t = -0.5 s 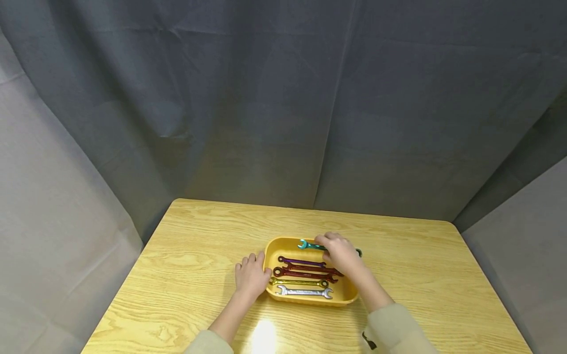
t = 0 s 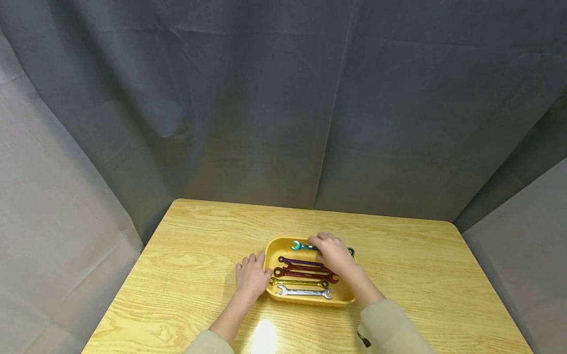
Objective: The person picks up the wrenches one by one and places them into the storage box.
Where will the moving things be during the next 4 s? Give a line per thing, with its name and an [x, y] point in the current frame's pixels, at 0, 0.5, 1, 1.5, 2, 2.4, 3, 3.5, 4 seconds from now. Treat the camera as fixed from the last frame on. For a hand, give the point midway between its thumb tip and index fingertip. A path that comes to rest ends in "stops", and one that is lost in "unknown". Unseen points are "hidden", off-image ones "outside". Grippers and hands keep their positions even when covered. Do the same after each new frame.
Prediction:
teal combination wrench: [323, 249] [320, 251] [318, 253] [317, 256] stops
right hand: [321, 246] [317, 248] [316, 250] [315, 252] [314, 253] stops

